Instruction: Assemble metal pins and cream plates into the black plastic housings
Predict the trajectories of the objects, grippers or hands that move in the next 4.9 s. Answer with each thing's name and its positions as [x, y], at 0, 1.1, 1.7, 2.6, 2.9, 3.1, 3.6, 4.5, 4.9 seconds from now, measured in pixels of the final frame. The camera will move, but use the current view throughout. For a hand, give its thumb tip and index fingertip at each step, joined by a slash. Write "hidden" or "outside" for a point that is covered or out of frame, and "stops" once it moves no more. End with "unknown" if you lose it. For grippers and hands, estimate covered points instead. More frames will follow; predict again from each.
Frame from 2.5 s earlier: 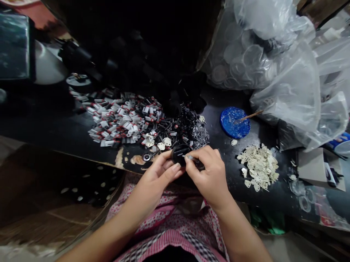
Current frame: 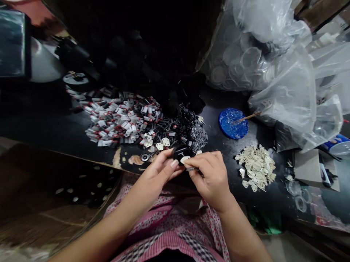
round black plastic housing: [182, 154] [75, 179] hidden hidden hidden hidden hidden hidden hidden
round black plastic housing: hidden hidden hidden [144, 136] [141, 147] [139, 145] [141, 147] [130, 140] [148, 146]
small dark-handled metal tool: [192, 169] [189, 173] [177, 174] hidden hidden hidden [169, 147] [171, 134] [191, 146]
left hand: [178, 159]/[180, 150] [83, 184]/[77, 170] [127, 97]/[112, 67] [144, 138]/[143, 130] [140, 146]/[142, 138] [141, 143]/[141, 136] [140, 148]/[139, 140] [133, 139]/[133, 134] [149, 144]/[151, 141]
right hand: [191, 163]/[185, 163] [169, 174]/[162, 177] [165, 170]/[157, 172] [172, 134]/[173, 133] [169, 134]/[172, 135] [168, 136]/[172, 138] [162, 149]/[162, 149] [165, 135]/[163, 134] [175, 144]/[172, 142]

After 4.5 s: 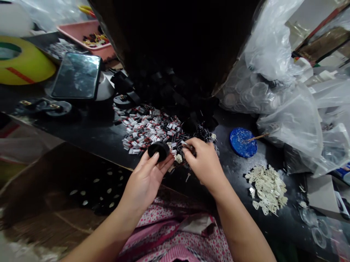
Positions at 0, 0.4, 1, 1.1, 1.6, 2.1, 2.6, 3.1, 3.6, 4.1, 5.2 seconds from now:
round black plastic housing: [159, 151] [172, 157] [186, 164] [187, 165] [187, 163] [201, 164] [200, 168] [195, 182] [174, 168] [172, 159] [185, 163]
small dark-handled metal tool: [190, 148] [208, 161] [252, 160] [258, 153] [248, 148] [240, 159] [231, 167] [219, 179] [192, 165] [187, 160] [210, 173]
grey and red insert: hidden [189, 159] [237, 151] [247, 148] [242, 145] [224, 158] [212, 164] [206, 180] hidden hidden hidden
left hand: [162, 150]/[161, 146] [174, 156]/[175, 153] [188, 164]/[185, 157] [188, 163]/[186, 158] [187, 162]/[187, 157] [201, 164]/[202, 160] [200, 166]/[203, 162] [194, 181]/[199, 175] [173, 166]/[177, 161] [173, 159]/[175, 154] [185, 163]/[186, 157]
right hand: [185, 148]/[183, 148] [194, 157]/[192, 155] [236, 153]/[237, 154] [248, 149]/[248, 150] [244, 146]/[244, 145] [229, 156]/[227, 160] [216, 163]/[217, 166] [209, 182]/[204, 180] [192, 166]/[190, 166] [188, 162]/[189, 162] [200, 167]/[197, 165]

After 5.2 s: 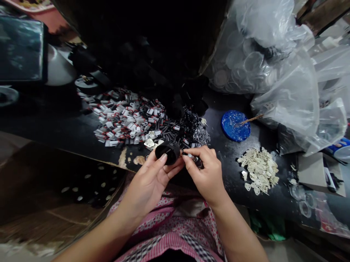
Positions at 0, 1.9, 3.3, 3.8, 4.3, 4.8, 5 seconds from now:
round black plastic housing: [167, 153] [115, 154] [161, 156] [174, 164] [175, 172] stops
small dark-handled metal tool: [197, 161] [231, 158] [190, 158] [202, 167] [202, 173] [196, 177] [192, 178]
small dark spring: [185, 154] hidden [177, 153] [185, 160] hidden hidden hidden
left hand: [167, 152]/[169, 146] [124, 152]/[127, 150] [160, 154]/[164, 149] [172, 159]/[175, 153] [174, 165]/[179, 161] [174, 164]/[178, 160] [175, 162]/[177, 158]
right hand: [186, 155]/[182, 154] [214, 165]/[204, 166] [181, 155]/[179, 154] [189, 162]/[185, 160] [186, 170]/[185, 171] [188, 171]/[184, 173] [185, 174]/[180, 179]

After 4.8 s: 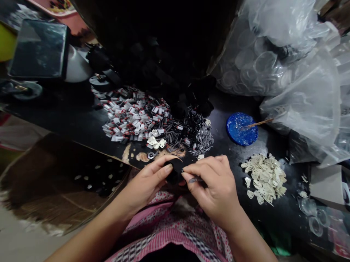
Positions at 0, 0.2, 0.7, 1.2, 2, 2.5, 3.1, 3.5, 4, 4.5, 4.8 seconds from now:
round black plastic housing: [175, 171] [177, 170] [174, 164] [174, 165] [166, 157] [171, 162] [167, 157] [158, 154] [176, 155] [186, 158] [187, 161]
small dark-handled metal tool: [196, 180] [192, 180] [199, 169] [197, 171] [190, 168] [192, 171] [205, 160] [176, 157] [200, 163] [199, 167] [196, 169]
thin metal pin: hidden hidden hidden hidden hidden hidden hidden hidden [188, 159] [186, 155] [183, 153]
left hand: [175, 164]/[179, 160] [176, 162]/[179, 158] [175, 158]/[178, 156] [177, 158]/[179, 155] [167, 152]/[169, 148] [173, 157]/[176, 154] [163, 155]/[165, 151] [160, 152]/[162, 150] [175, 153]/[179, 148] [186, 165]/[186, 155] [188, 171]/[189, 160]
right hand: [188, 172]/[184, 174] [185, 175]/[180, 180] [190, 166]/[184, 164] [187, 165]/[183, 167] [191, 174]/[182, 161] [186, 176]/[184, 171] [198, 163]/[193, 164] [183, 156]/[182, 158] [192, 160]/[190, 162] [195, 162]/[191, 165] [193, 165]/[190, 169]

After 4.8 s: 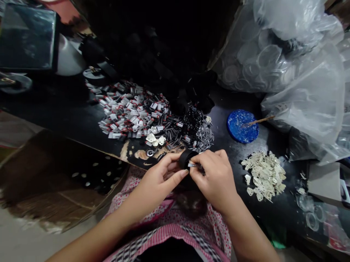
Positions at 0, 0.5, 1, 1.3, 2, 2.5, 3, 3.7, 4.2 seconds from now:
round black plastic housing: [188, 159] [179, 150] [181, 153] [179, 150] [186, 154] [185, 161] hidden hidden hidden
round black plastic housing: hidden hidden hidden hidden hidden hidden hidden [151, 120] [151, 152]
small dark-handled metal tool: [196, 167] [210, 156] [204, 164] [202, 165] [197, 168] [193, 180] [197, 163] [195, 156] [192, 144]
cream plate: hidden [201, 155] [192, 161] [190, 161] [190, 159] [187, 167] hidden hidden hidden
left hand: [188, 168]/[189, 157] [175, 154]/[180, 148] [176, 157]/[182, 149] [173, 153]/[179, 149] [182, 162]/[184, 152] [185, 162]/[181, 159] unknown
right hand: [193, 163]/[190, 167] [205, 156]/[203, 154] [197, 161]/[197, 165] [193, 163]/[193, 165] [194, 163]/[189, 164] [190, 171]/[186, 174] [182, 159]/[177, 162] [180, 152]/[176, 149] [183, 146]/[182, 144]

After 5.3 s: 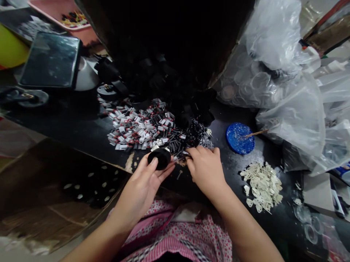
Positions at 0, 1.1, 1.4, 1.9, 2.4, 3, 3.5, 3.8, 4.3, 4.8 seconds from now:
round black plastic housing: [160, 158] [182, 162] [182, 163] [183, 163] [192, 164] [187, 179] [165, 168] [162, 161] [172, 162] [178, 162]
small dark-handled metal tool: [187, 154] [227, 166] [255, 146] [256, 147] [228, 164] [215, 182] [185, 161] [182, 157] [192, 167] [211, 166]
grey and red insert: hidden [217, 159] [247, 143] [247, 142] [207, 158] [198, 178] hidden hidden hidden hidden
left hand: [159, 155]/[161, 153] [183, 160]/[182, 156] [185, 162]/[181, 156] [185, 162]/[181, 155] [195, 163]/[196, 160] [187, 177]/[190, 172] [166, 165]/[170, 160] [162, 158]/[166, 150] [173, 161]/[175, 156] [178, 159]/[181, 155]
right hand: [188, 157]/[186, 156] [219, 159]/[221, 159] [251, 143]/[250, 143] [248, 144]/[248, 144] [214, 158]/[214, 160] [202, 187]/[196, 180] [186, 163]/[184, 163] [182, 158]/[185, 161] [186, 167]/[183, 164] [198, 160]/[196, 161]

